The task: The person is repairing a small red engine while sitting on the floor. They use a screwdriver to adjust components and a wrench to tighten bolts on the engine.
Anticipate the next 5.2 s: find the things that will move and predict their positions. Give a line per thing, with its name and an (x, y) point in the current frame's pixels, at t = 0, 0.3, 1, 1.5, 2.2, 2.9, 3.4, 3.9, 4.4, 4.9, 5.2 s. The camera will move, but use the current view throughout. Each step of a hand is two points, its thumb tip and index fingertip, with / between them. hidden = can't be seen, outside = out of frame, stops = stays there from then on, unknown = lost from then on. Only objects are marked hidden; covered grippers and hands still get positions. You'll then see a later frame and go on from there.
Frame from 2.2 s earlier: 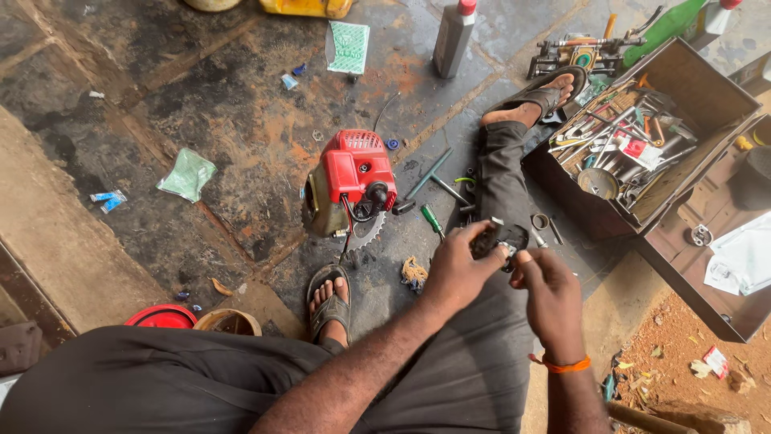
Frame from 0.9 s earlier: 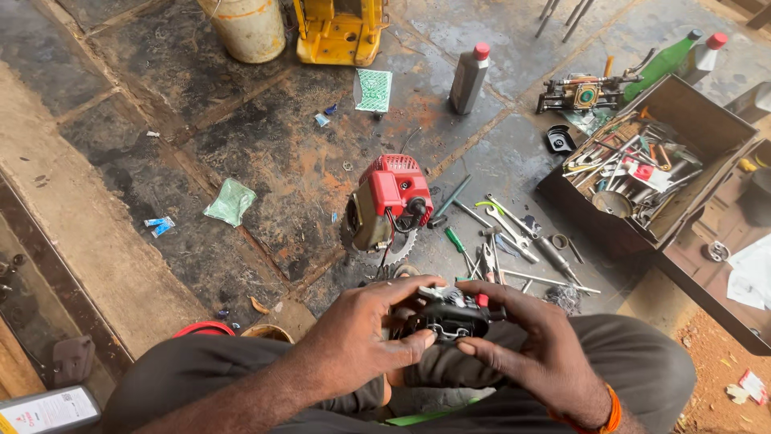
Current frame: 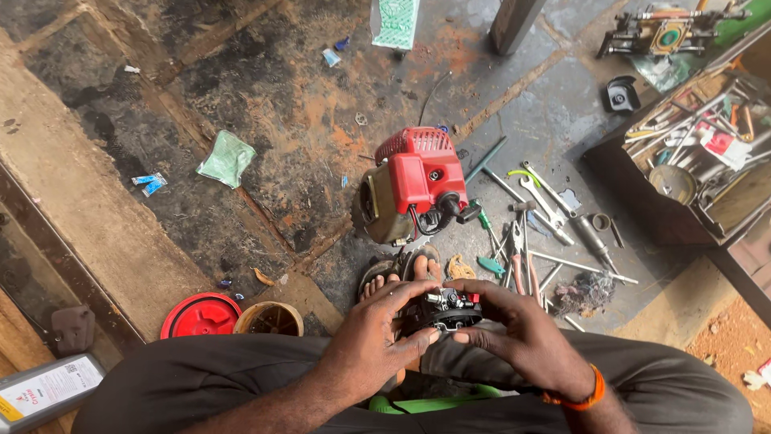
carburetor with black air filter base: (446, 310) (453, 270) (451, 271) (452, 267) (438, 250) (439, 251) (439, 251) (439, 247) stops
left hand: (435, 335)/(436, 282) (442, 297)/(437, 251) (416, 249)/(395, 241) (380, 256)/(376, 253) (421, 262)/(411, 179) (421, 244)/(410, 180) (399, 239)/(414, 181) (402, 244)/(388, 203) (409, 231)/(404, 223) (436, 266)/(392, 184) (436, 278)/(420, 182)
right hand: (460, 335)/(451, 284) (466, 296)/(458, 248) (465, 294)/(458, 254) (464, 288)/(457, 248) (455, 272)/(452, 233) (454, 273)/(449, 235) (453, 272)/(450, 236) (454, 268)/(451, 232) stops

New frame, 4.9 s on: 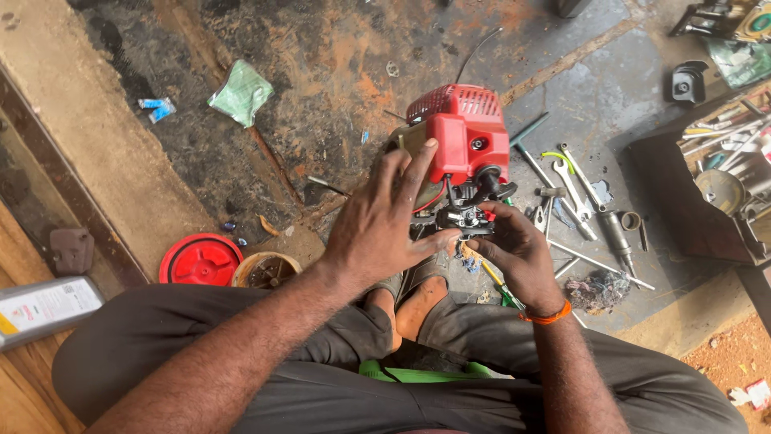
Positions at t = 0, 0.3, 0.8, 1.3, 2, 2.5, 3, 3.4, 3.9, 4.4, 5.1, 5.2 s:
carburetor with black air filter base: (466, 221) (464, 222) (468, 219) (477, 220) (493, 197) (493, 196) (493, 193) stops
screwdriver with green handle and yellow-sleeved shaft: (496, 281) (496, 281) (496, 281) (496, 279) (495, 277) (560, 287) (536, 287) (533, 278) (527, 283) (518, 284) (525, 280) (527, 280)
small red engine: (451, 145) (452, 145) (452, 145) (460, 142) (457, 126) stops
left hand: (457, 245)/(426, 149) (452, 257)/(459, 152) (460, 249)/(466, 162) (480, 249)/(477, 162) (490, 209)/(482, 142) (493, 211)/(483, 142) (493, 204)/(482, 138) (494, 207)/(481, 139) (495, 213)/(483, 140) (495, 212)/(483, 140) stops
right hand: (473, 246)/(479, 209) (475, 245)/(480, 206) (477, 244)/(495, 198) (484, 244)/(501, 197) (501, 292)/(510, 285) (577, 315)/(572, 293) (554, 329)/(562, 305) (542, 321)/(553, 300) (533, 321)/(543, 303) (532, 315)/(521, 306) (547, 302)/(531, 302) (547, 299)/(524, 300)

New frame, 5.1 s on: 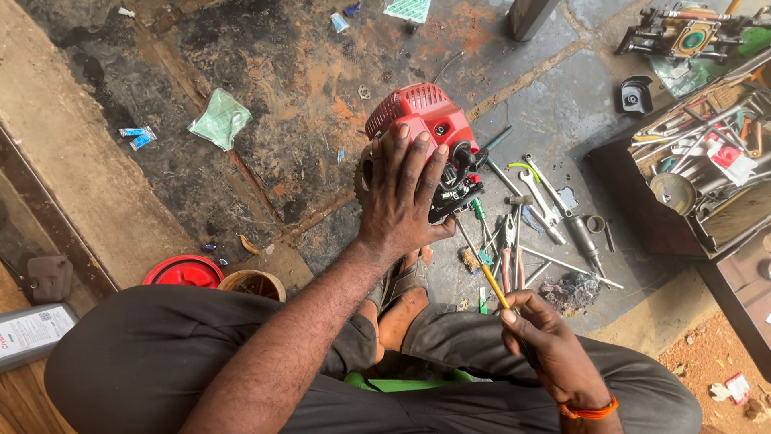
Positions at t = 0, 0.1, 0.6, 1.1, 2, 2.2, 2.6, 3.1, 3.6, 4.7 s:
screwdriver with green handle and yellow-sleeved shaft: (494, 286) (496, 285) (491, 287) (494, 286) (496, 289) (493, 287) (494, 283) (498, 283) (517, 282) (512, 275)
right hand: (516, 305)/(502, 307) (515, 302)/(495, 306) (516, 302)/(495, 308) (512, 306)/(499, 305) (512, 300)/(493, 304) (506, 310)/(496, 308) (510, 305)/(501, 299) (516, 297)/(484, 296) (515, 311)/(522, 284) (511, 305)/(523, 278)

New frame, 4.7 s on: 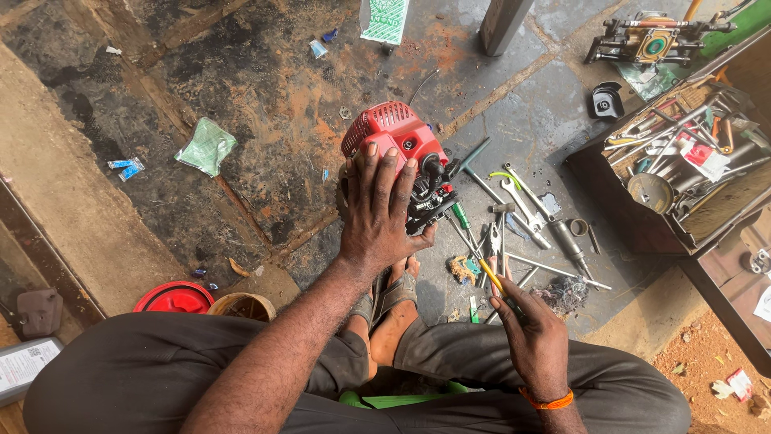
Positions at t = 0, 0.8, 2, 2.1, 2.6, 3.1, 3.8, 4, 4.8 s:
right hand: (493, 307)/(504, 280) (491, 306)/(501, 280) (515, 289)/(496, 296) (511, 291)/(500, 299) (514, 285)/(494, 292) (514, 287)/(495, 295) (514, 281)/(490, 293) (513, 289)/(494, 291) (509, 288)/(487, 292)

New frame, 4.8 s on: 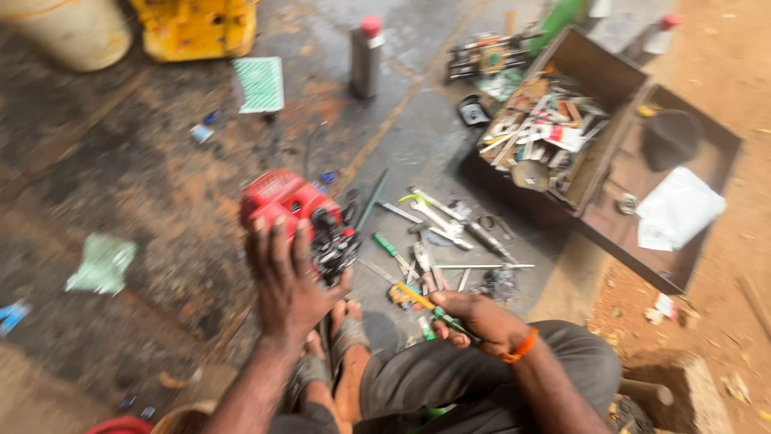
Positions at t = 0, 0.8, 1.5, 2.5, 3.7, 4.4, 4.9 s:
screwdriver with green handle and yellow-sleeved shaft: (416, 298) (406, 297) (410, 295) (411, 289) (335, 339) (347, 384) (377, 393)
left hand: (349, 265)/(302, 222) (344, 264)/(294, 223) (343, 264)/(296, 222) (346, 263)/(300, 221) (309, 342)/(313, 319) (336, 397)/(344, 369) (375, 403)/(378, 393)
right hand: (436, 301)/(420, 311) (429, 300)/(416, 313) (433, 296)/(420, 306) (430, 294)/(420, 303) (414, 384)/(400, 369) (427, 393)/(412, 367) (400, 395)/(401, 389)

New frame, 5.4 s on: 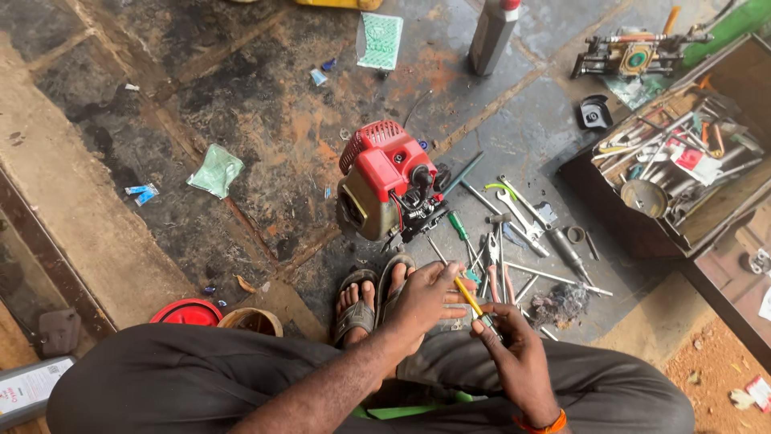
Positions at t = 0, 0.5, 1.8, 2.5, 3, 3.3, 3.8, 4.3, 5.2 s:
left hand: (454, 265)/(464, 272) (449, 266)/(463, 267) (462, 281)/(475, 285) (475, 276)/(473, 290) (461, 268)/(451, 279) (413, 232)/(403, 229) (403, 239)/(381, 231) (456, 284)/(467, 287) (453, 274)/(450, 286)
right hand: (478, 326)/(483, 310) (476, 327)/(481, 312) (509, 320)/(483, 333) (490, 336)/(495, 324) (501, 326)/(493, 324) (486, 327)/(488, 329) (494, 313)/(476, 328) (490, 308)/(466, 322) (487, 318)/(471, 329)

